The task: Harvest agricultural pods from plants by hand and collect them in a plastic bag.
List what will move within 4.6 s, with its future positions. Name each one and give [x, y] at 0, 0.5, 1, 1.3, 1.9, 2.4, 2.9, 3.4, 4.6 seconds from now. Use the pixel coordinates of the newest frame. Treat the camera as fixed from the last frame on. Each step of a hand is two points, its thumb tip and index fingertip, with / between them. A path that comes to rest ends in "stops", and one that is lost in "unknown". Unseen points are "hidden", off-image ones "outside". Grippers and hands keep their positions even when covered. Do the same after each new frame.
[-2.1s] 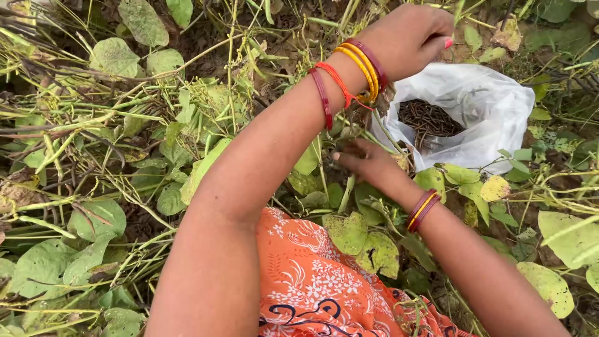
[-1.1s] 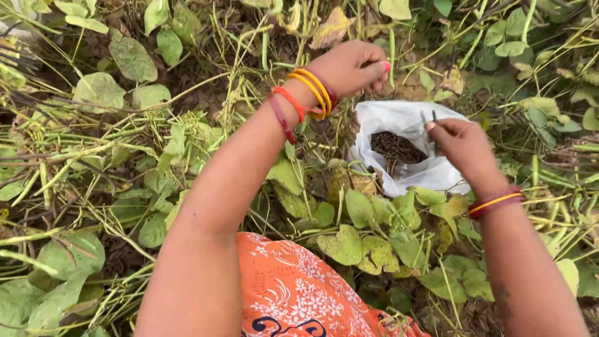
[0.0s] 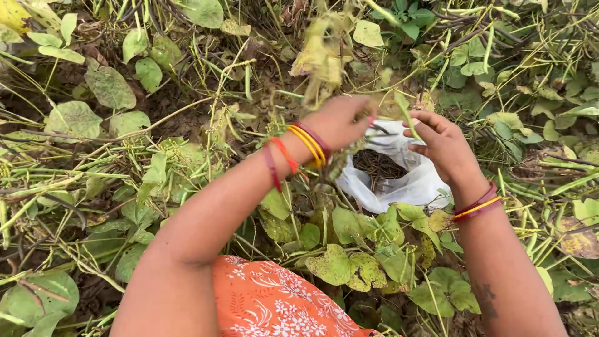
bean plant stem with pods: [365, 131] [355, 123] [345, 123] [346, 125] [346, 126] [363, 136] [397, 143] [397, 148] [371, 148]
dark ripe bean pods: [366, 134] [366, 134] [366, 134] [362, 127] [428, 104] hidden hidden hidden hidden
left hand: [374, 129]/[373, 121] [353, 114]/[350, 107] [345, 111]/[345, 109] [346, 113]/[347, 110] [350, 114]/[351, 113] [369, 117]/[376, 108] [333, 95]/[335, 83] [353, 153]/[362, 133] [359, 139]/[359, 140]
right hand: [414, 124]/[407, 117] [389, 130]/[383, 128] [409, 120]/[412, 110] [378, 127]/[365, 126] [438, 102]/[440, 97] [360, 158]/[364, 123] [404, 146]/[402, 136] [404, 155]/[403, 144] [376, 136]/[371, 122]

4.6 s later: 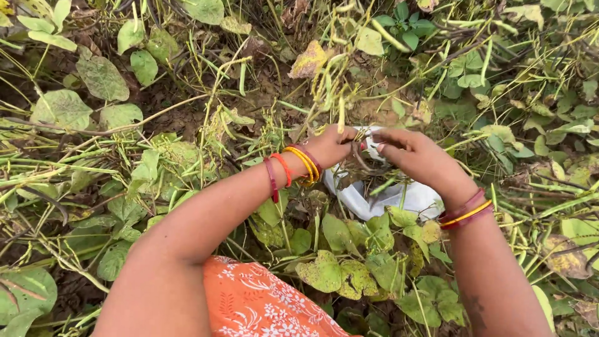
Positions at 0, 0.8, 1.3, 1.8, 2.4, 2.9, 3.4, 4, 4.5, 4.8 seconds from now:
bean plant stem with pods: [374, 159] [372, 162] [373, 161] [374, 160] [375, 169] [368, 149] [365, 153] [374, 163] [375, 126] [371, 132]
dark ripe bean pods: [360, 154] [379, 156] [384, 154] [383, 157] hidden hidden hidden [386, 149] [456, 138] hidden
left hand: [362, 148]/[361, 149] [366, 154]/[361, 153] [370, 154]/[363, 154] [371, 158]/[366, 157] [368, 159]/[356, 161] [350, 151]/[351, 135] [364, 144]/[357, 135] [373, 176]/[387, 148] [376, 122]/[374, 113] [367, 129]/[375, 121]
right hand: [382, 148]/[377, 132] [368, 164]/[371, 153] [377, 160]/[374, 148] [379, 163]/[379, 151] [436, 155]/[438, 140] [445, 147]/[448, 139] [370, 167]/[362, 154] [381, 161]/[378, 154] [445, 136]/[446, 127] [417, 141]/[412, 133]

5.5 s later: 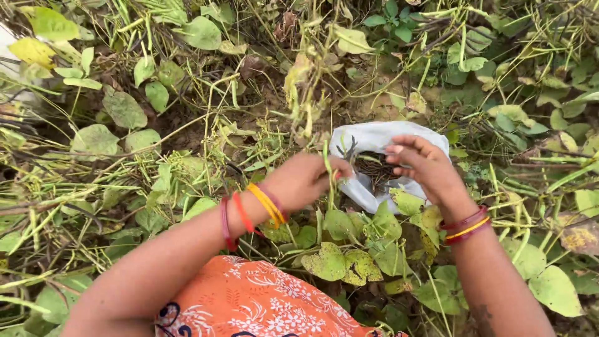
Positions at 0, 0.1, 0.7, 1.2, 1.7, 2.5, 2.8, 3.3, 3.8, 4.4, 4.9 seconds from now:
bean plant stem with pods: [335, 178] [337, 185] [366, 246] [366, 228] [366, 222] [367, 203] [360, 192] [344, 180] [346, 149] [383, 118] [388, 137]
handful of dark pods: hidden hidden [359, 197] [357, 191] [407, 154] [382, 174] [447, 125] [369, 167] hidden hidden hidden
left hand: [338, 175]/[349, 172] [335, 191]/[351, 187] [348, 278]/[347, 273] [351, 257]/[356, 251] [347, 246]/[355, 242] [345, 227]/[362, 223] [339, 203]/[358, 200] [342, 183]/[353, 177] [356, 139]/[360, 139] [394, 97]/[385, 98] [401, 116]/[392, 113]
right hand: [397, 152]/[391, 143] [397, 147]/[390, 141] [355, 208]/[349, 198] [366, 194]/[363, 186] [395, 155]/[400, 147] [370, 180]/[370, 184] [431, 128]/[434, 129] [370, 156]/[360, 159] [433, 124]/[428, 127] [382, 151]/[381, 144] [380, 183]/[377, 191]

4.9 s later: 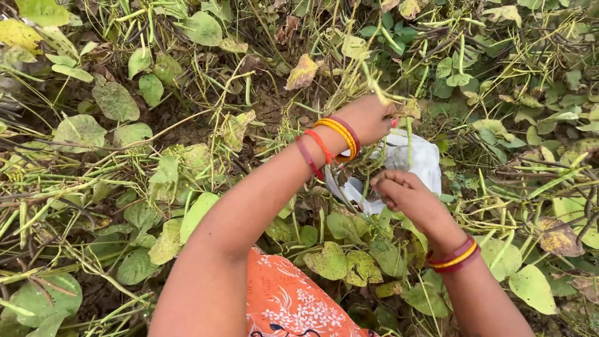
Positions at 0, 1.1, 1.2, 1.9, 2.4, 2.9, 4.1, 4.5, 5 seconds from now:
bean plant stem with pods: [384, 140] [389, 148] [389, 148] [394, 151] [393, 163] [385, 167] [370, 184] [387, 168] [345, 160]
left hand: [397, 120]/[387, 117] [375, 120]/[378, 114] [370, 141]/[377, 132] [369, 144]/[364, 146] [387, 129]/[385, 123] [363, 166]/[359, 163] [417, 129]/[420, 124] [338, 159]/[329, 156] [331, 92]/[339, 85]
right hand: [378, 183]/[375, 191] [396, 149]/[394, 140] [395, 152]/[392, 141] [392, 159]/[388, 150] [392, 159]/[388, 154] [388, 171]/[387, 162] [375, 193]/[377, 183] [400, 170]/[402, 163] [403, 165]/[400, 165]

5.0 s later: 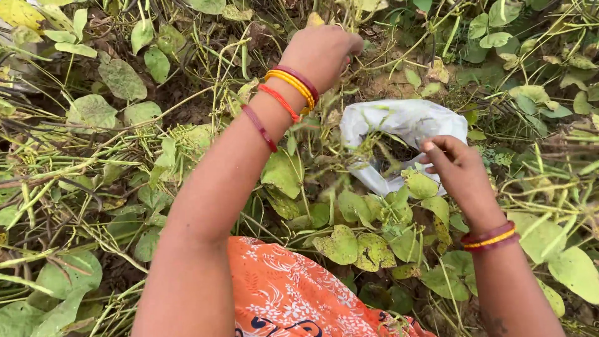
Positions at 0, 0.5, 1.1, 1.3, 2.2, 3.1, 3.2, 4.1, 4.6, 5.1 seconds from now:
bean plant stem with pods: [360, 140] [362, 132] [350, 133] [353, 135] [362, 141] [351, 128] [352, 126] [376, 158] stops
left hand: [345, 60]/[354, 52] [346, 59]/[351, 55] [350, 66]/[356, 62] [354, 68]/[360, 64] [347, 46]/[352, 42] [350, 46]/[355, 44] [351, 46]/[355, 46] [362, 143]/[354, 136] [375, 137]/[362, 138] [380, 136]/[375, 141]
right hand: [428, 145]/[425, 145] [367, 104]/[361, 99] [342, 122]/[343, 115] [346, 119]/[350, 114] [421, 84]/[428, 82] [297, 162]/[297, 146] [294, 162]/[294, 154] [412, 120]/[407, 120] [391, 143]/[386, 120] [382, 138]/[385, 131]

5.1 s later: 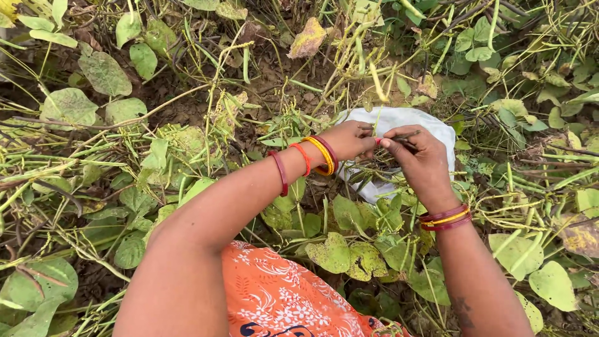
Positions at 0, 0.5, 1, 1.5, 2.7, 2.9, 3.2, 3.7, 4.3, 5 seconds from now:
bean plant stem with pods: [376, 161] [373, 158] [375, 164] [377, 147] [370, 101] [367, 98] [368, 96] [373, 110] [389, 124] [389, 124]
thin dark dried pods: [404, 139] [453, 113] hidden hidden hidden hidden hidden hidden hidden hidden
left hand: [379, 142]/[374, 147] [368, 140]/[360, 146] [375, 146]/[369, 147] [368, 120]/[356, 124] [362, 124]/[359, 105] [361, 125]/[358, 106] [361, 119]/[353, 102] [358, 120]/[354, 99] [267, 123]/[265, 120] [282, 135]/[280, 133]
right hand: [384, 145]/[387, 137] [443, 109]/[447, 100] [378, 137]/[375, 129] [440, 129]/[442, 124] [353, 159]/[363, 158] [361, 155]/[368, 154] [378, 158]/[379, 153] [349, 168]/[346, 161] [321, 126]/[328, 106] [327, 125]/[328, 124]

